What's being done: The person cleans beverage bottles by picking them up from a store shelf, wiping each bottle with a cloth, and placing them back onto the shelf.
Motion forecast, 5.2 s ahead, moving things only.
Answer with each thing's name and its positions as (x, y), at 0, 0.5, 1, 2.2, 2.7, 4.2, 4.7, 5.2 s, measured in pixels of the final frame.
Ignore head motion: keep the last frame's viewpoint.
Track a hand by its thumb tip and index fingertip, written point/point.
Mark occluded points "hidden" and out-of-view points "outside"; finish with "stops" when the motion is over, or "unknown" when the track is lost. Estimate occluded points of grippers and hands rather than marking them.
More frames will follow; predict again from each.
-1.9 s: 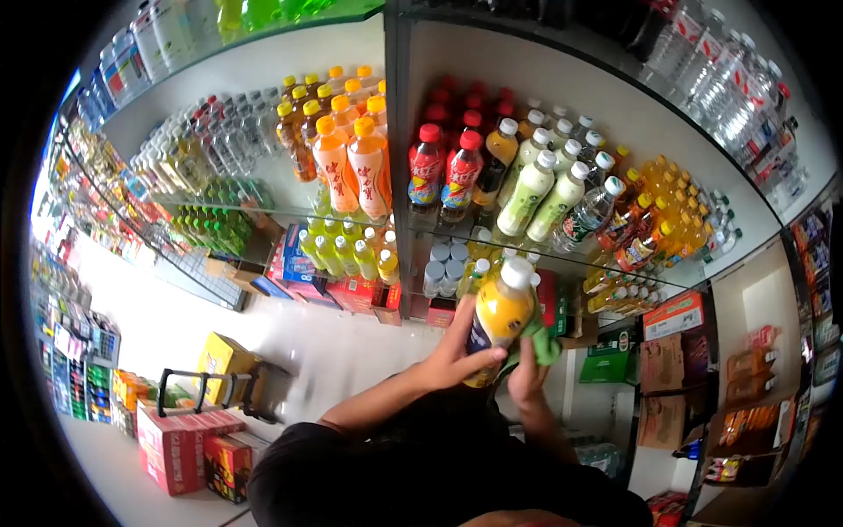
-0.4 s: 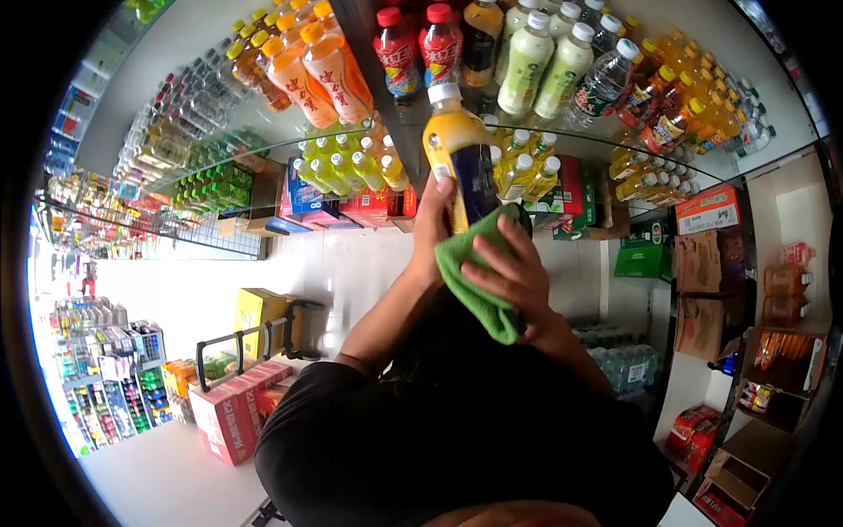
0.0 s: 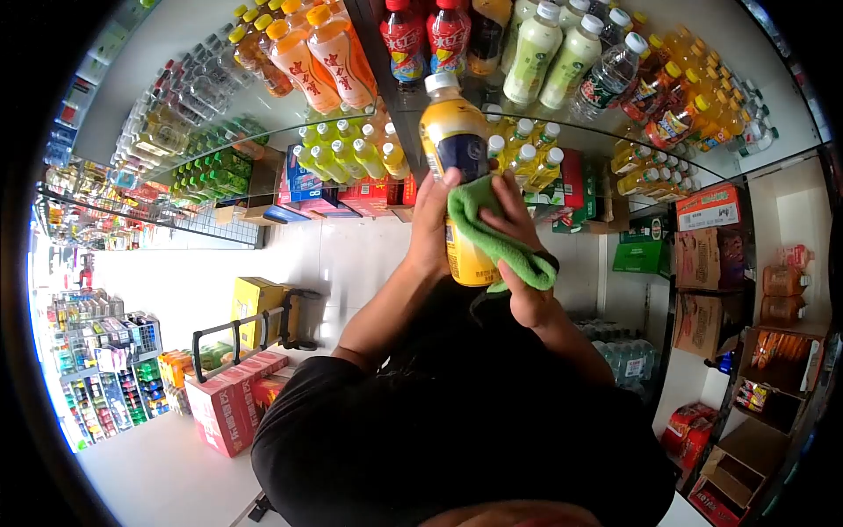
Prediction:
yellow drink bottle with navy label: (461, 178) (480, 174) (506, 193) (461, 149) (476, 165) (502, 88) (503, 63) (500, 48)
green cleaning cloth: (498, 237) (542, 217) (564, 184) (523, 224) (552, 222) (551, 223) hidden hidden
left hand: (432, 170)/(477, 161) (473, 184)/(458, 139) (513, 223)/(498, 164) (472, 173)/(443, 110) (475, 192)/(469, 121) (518, 117)/(487, 66) (509, 87)/(482, 52) (507, 80)/(475, 42)
right hand: (492, 255)/(480, 214) (555, 213)/(526, 170) (551, 194)/(542, 143) (551, 199)/(521, 179) (565, 208)/(537, 182) (556, 236)/(560, 222) (542, 315)/(545, 323) (539, 324)/(536, 333)

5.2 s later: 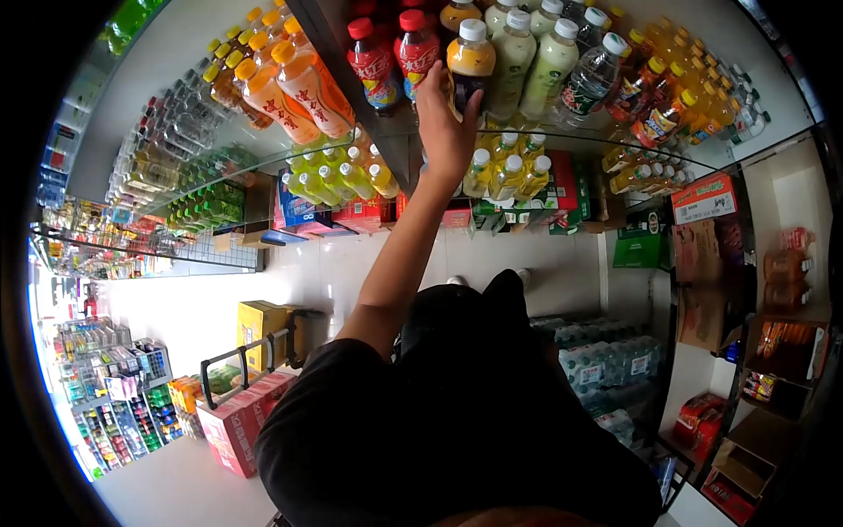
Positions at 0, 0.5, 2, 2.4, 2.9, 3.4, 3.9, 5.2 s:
green cleaning cloth: hidden hidden hidden (555, 313) (520, 194) (499, 202) (468, 244) (486, 270)
red-labeled iced tea bottle: (416, 53) (416, 53) (438, 110) (420, 180) (481, 238) (481, 251) (451, 215) (447, 207)
left hand: (481, 100)/(443, 64) (471, 101)/(458, 95) (443, 126)/(418, 80) (364, 154)/(423, 146) (455, 198)/(490, 210) (463, 202)/(493, 212) (410, 179)/(456, 180) (426, 183)/(445, 174)
right hand: (539, 332)/(537, 341) (535, 331)/(537, 334) (539, 323)/(543, 329) (550, 309)/(546, 319) (512, 217)/(511, 196) (473, 236)/(472, 191) (466, 266)/(451, 229) (487, 281)/(485, 236)

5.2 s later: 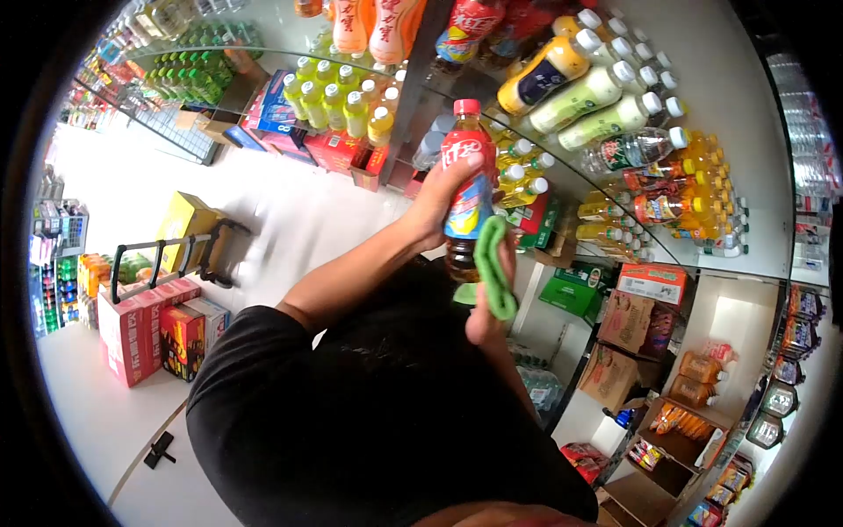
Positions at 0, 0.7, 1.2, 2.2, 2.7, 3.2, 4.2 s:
green cleaning cloth: (491, 269) (569, 245) (531, 292) (493, 244) (481, 282) (524, 249) (501, 268)
red-labeled iced tea bottle: (466, 188) (497, 252) (466, 295) (463, 179) (494, 237) (534, 283) (518, 74)
left hand: (475, 159)/(489, 159) (519, 262)/(525, 205) (473, 321)/(528, 263) (469, 170)/(469, 140) (490, 283)/(517, 207) (516, 301)/(557, 243) (533, 105)/(515, 45)
right hand: (488, 279)/(503, 236) (577, 252)/(588, 209) (576, 291)/(529, 285) (481, 259)/(495, 215) (487, 249)/(467, 233) (527, 268)/(523, 242) (519, 270)/(513, 258)

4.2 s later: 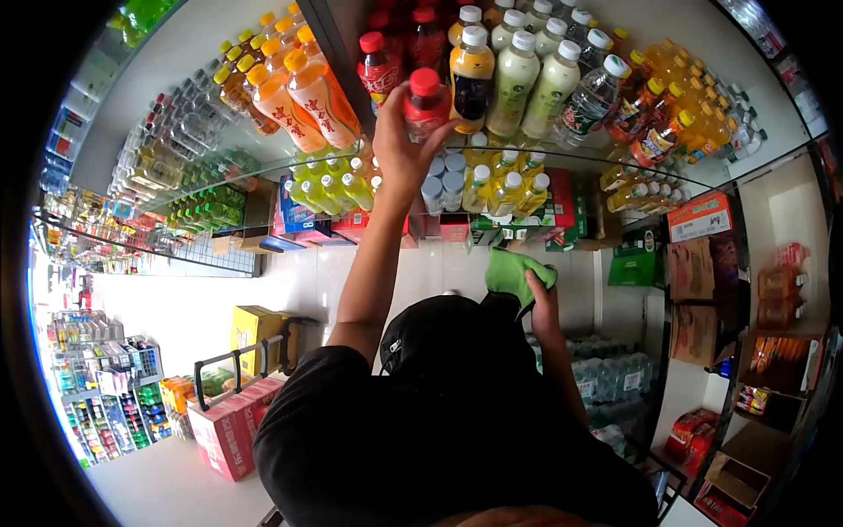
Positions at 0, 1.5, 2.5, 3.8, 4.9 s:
green cleaning cloth: (516, 277) (497, 284) (492, 281) (495, 272) (488, 245)
red-labeled iced tea bottle: (425, 108) (425, 89) (432, 119) stops
red-labeled iced tea bottle: (381, 74) (381, 74) (380, 81) (404, 199) (470, 270)
left hand: (456, 124)/(406, 87) (442, 128)/(405, 104) (402, 117)/(359, 107) (379, 215)/(408, 181) (469, 249)/(488, 236)
right hand: (532, 272)/(526, 263) (507, 282)/(501, 276) (504, 277)/(499, 271) (509, 267)/(504, 258) (484, 268)/(478, 235)

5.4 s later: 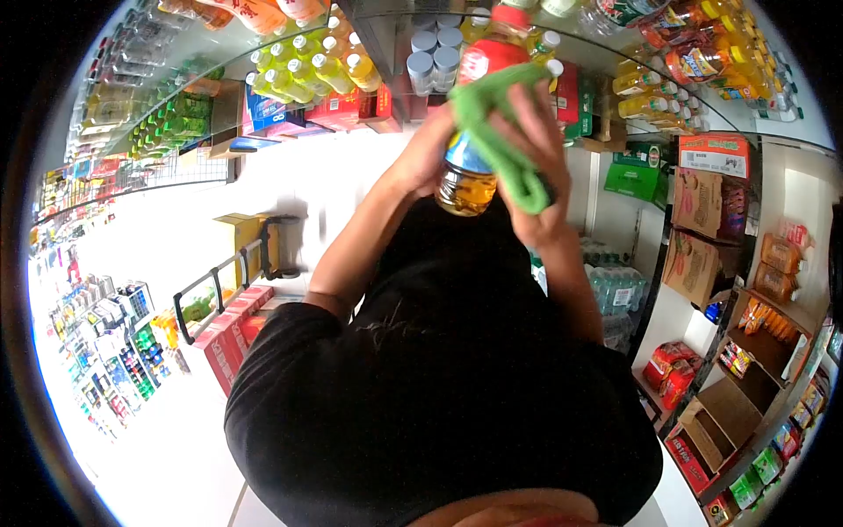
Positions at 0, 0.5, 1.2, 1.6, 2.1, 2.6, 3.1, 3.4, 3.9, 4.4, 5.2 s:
green cleaning cloth: (501, 134) (498, 126) (526, 160) (494, 162) (531, 105) (484, 143) (480, 156) (531, 131) (536, 120) (563, 180) (568, 180)
red-labeled iced tea bottle: (482, 116) (454, 97) (476, 71) (471, 78) (498, 145) (462, 96) (446, 86) (474, 110) (470, 110) (527, 116) (532, 127)
left hand: (462, 92)/(496, 100) (426, 75)/(479, 72) (490, 97)/(473, 44) (467, 86)/(472, 62) (489, 119)/(499, 88) (450, 99)/(463, 80) (419, 68)/(451, 65) (435, 78)/(467, 71) (463, 106)/(462, 84) (531, 110)/(532, 81) (540, 147)/(519, 93)
right hand: (503, 165)/(494, 115) (489, 150)/(486, 93) (532, 142)/(501, 122) (481, 175)/(496, 122) (519, 129)/(539, 73) (479, 171)/(489, 116) (478, 182)/(483, 131) (527, 145)/(529, 88) (537, 145)/(532, 96) (576, 174)/(552, 154) (561, 190)/(573, 160)

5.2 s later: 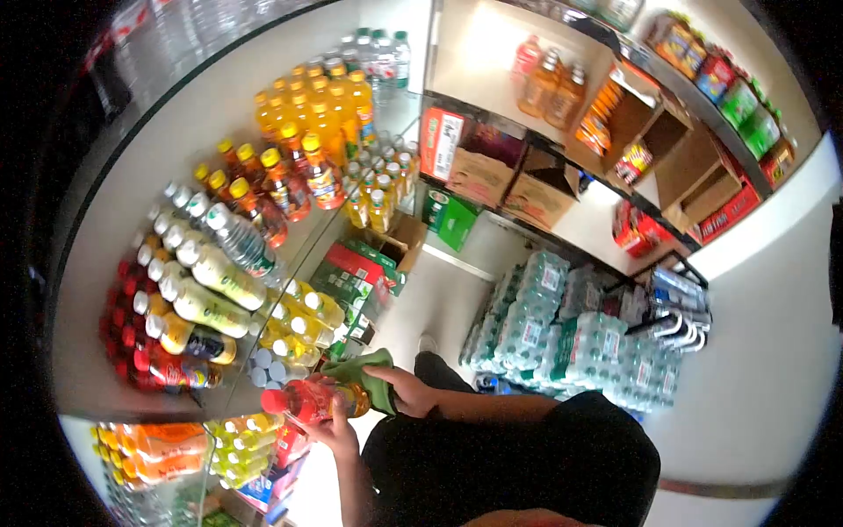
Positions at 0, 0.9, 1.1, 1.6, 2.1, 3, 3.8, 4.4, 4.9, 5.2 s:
green cleaning cloth: (369, 378) (344, 409) (355, 402) (370, 388) (364, 393) (362, 390) (375, 336) (406, 260) (428, 252) (438, 218)
red-labeled iced tea bottle: (316, 399) (228, 455) (183, 437) (170, 404) (171, 406) (168, 397) (168, 397) hidden hidden hidden
left hand: (333, 397)/(296, 388) (240, 445)/(210, 451) (196, 429)/(168, 442) (184, 391)/(163, 420) (199, 410)/(176, 426) (195, 395)/(177, 415) (266, 386)/(249, 385) (326, 272)/(308, 271) (353, 226)/(336, 224) (361, 195)/(344, 196)
right hand: (373, 388)/(358, 366) (343, 390)/(333, 392) (353, 383)/(344, 383) (373, 367)/(359, 371) (365, 373)/(353, 378) (366, 371)/(357, 375) (379, 321)/(364, 330) (408, 246)/(398, 261) (431, 242)/(425, 257) (438, 209)/(435, 227)

